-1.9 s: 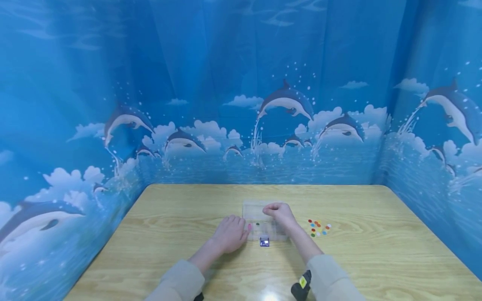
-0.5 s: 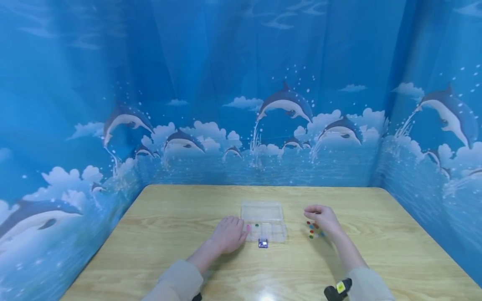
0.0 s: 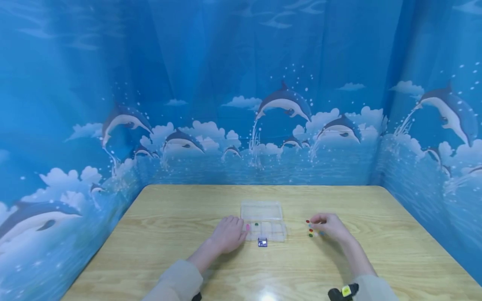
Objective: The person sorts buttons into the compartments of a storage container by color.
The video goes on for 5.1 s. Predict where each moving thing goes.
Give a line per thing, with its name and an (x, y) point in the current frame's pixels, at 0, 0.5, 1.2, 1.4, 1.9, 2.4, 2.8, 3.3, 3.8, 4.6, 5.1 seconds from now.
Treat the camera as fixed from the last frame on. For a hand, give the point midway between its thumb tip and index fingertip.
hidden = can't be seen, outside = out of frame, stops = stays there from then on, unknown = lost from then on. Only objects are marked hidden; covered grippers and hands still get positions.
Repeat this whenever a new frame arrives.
dark green button: (310, 236) (310, 236) (310, 236) (310, 236) (309, 236) (308, 236) (308, 236) (303, 226) (291, 218) (273, 217) (263, 216)
right hand: (310, 225) (312, 234) (310, 236) (309, 236) (309, 237) (310, 238) (310, 237) (304, 226) (292, 219) (274, 218) (265, 218)

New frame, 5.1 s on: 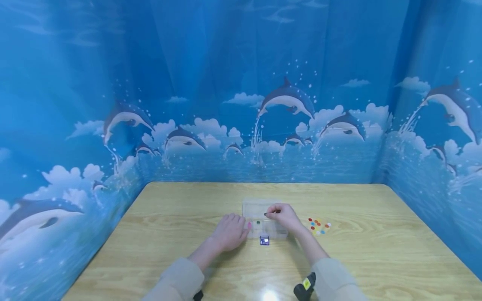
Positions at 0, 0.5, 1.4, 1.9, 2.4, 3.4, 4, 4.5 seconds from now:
dark green button: (265, 214) (261, 215) (259, 227) stops
right hand: (266, 216) (262, 216) (262, 217) (274, 210) (291, 209) (314, 208) (327, 210) (333, 214)

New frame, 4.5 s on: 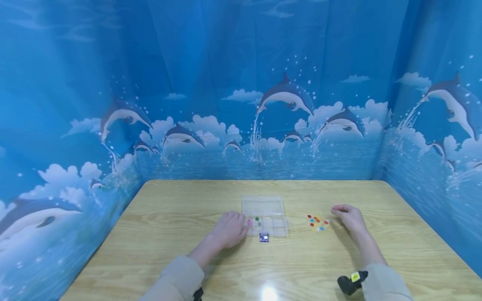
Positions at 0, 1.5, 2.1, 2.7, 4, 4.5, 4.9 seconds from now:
white button: (328, 221) (328, 221) (330, 218) (325, 214) (301, 207) (288, 210) (281, 210)
right hand: (332, 210) (329, 221) (331, 219) (326, 213) (301, 207) (288, 210) (282, 210)

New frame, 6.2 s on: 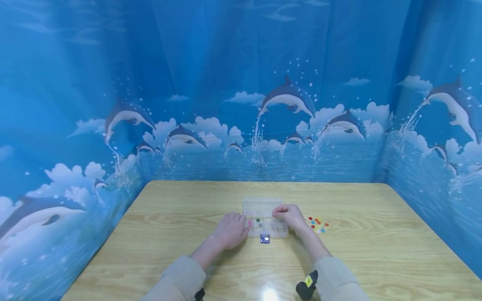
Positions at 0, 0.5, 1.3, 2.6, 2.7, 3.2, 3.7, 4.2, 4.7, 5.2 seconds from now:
right hand: (273, 214) (275, 213) (301, 210) (322, 221) (322, 223) (318, 229) (318, 231) (318, 231) (319, 232) (319, 225)

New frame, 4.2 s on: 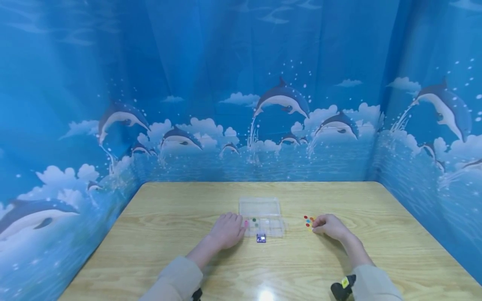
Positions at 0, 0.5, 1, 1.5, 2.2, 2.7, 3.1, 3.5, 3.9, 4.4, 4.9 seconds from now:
white button: (313, 229) (313, 229) (313, 223) (310, 217) (291, 212) (280, 212) (274, 213) (271, 214) (268, 216) (267, 224) (267, 224)
right hand: (313, 230) (315, 230) (314, 223) (309, 216) (292, 213) (280, 212) (274, 213) (271, 214) (269, 215) (269, 215) (279, 211)

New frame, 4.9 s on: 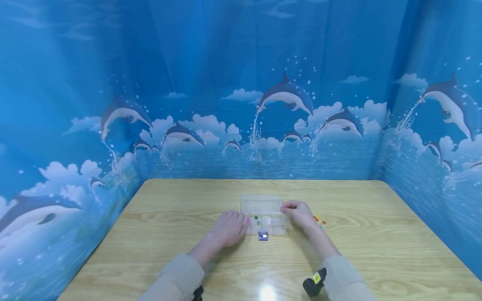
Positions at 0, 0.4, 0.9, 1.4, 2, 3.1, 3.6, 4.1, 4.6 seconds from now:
red-orange button: (324, 222) (324, 222) (324, 222) (324, 222) (324, 222) (324, 223) (325, 221) (325, 219) (320, 213)
right hand: (281, 209) (298, 208) (312, 208) (323, 209) (325, 217) (326, 224) (326, 219) (327, 215) (321, 213)

